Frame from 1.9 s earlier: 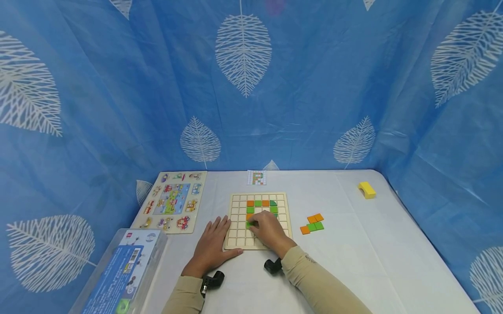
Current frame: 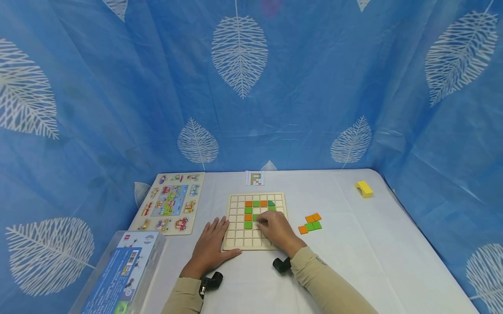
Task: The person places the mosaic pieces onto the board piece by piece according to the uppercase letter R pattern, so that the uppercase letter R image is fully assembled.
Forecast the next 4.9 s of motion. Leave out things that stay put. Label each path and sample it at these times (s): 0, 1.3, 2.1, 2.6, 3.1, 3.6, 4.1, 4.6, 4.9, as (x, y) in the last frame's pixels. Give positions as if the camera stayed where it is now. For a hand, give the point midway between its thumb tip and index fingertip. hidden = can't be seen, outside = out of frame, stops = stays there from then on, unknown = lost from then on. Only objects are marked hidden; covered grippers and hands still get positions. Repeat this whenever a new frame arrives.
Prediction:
right hand: (258, 224) (282, 215) (300, 221) (301, 223) (303, 228) (303, 229) (303, 231) (299, 228) (296, 226)

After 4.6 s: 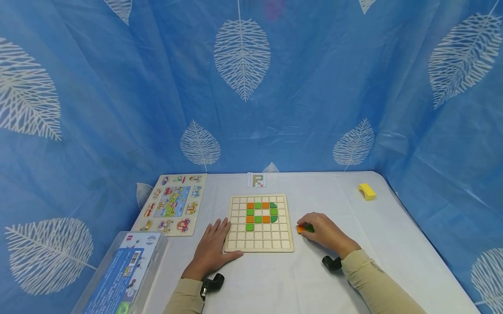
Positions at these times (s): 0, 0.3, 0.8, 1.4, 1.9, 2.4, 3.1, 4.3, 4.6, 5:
orange square tile: (301, 229) (298, 227) (285, 228) (270, 232) (261, 233) (254, 235) (251, 235) stops
right hand: (301, 230) (298, 229) (285, 229) (270, 232) (260, 234) (253, 237) (250, 238) (252, 237) (253, 237) (257, 235)

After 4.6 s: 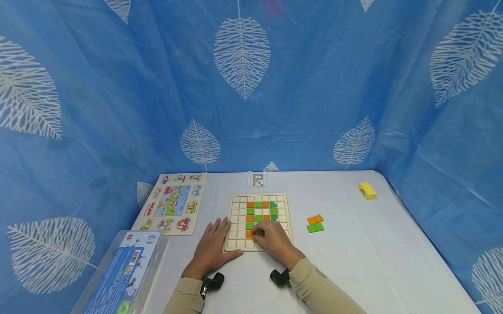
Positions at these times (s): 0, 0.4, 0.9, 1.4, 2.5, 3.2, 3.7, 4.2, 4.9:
right hand: (253, 236) (257, 235) (266, 232) (276, 229) (309, 227) (313, 230) (312, 230) (311, 229) (306, 230)

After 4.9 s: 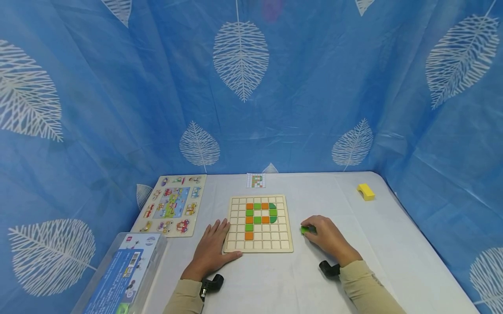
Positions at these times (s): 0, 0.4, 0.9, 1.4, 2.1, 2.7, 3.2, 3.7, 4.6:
green square tile: (304, 230) (298, 230) (286, 231) (277, 233) (264, 237) (253, 243) (248, 243) stops
right hand: (305, 231) (298, 231) (286, 232) (277, 235) (263, 239) (252, 244) (247, 244) (248, 246) (252, 245)

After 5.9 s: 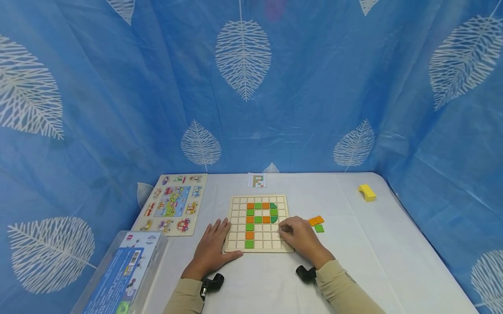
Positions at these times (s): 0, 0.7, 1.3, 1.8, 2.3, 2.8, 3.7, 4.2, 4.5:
orange square tile: (313, 222) (313, 222) (313, 222) (313, 222) (313, 221) (312, 221) (305, 221) (303, 222) (300, 222)
right hand: (281, 232) (300, 223) (309, 221) (312, 222) (313, 223) (312, 223) (305, 222) (302, 223) (300, 223)

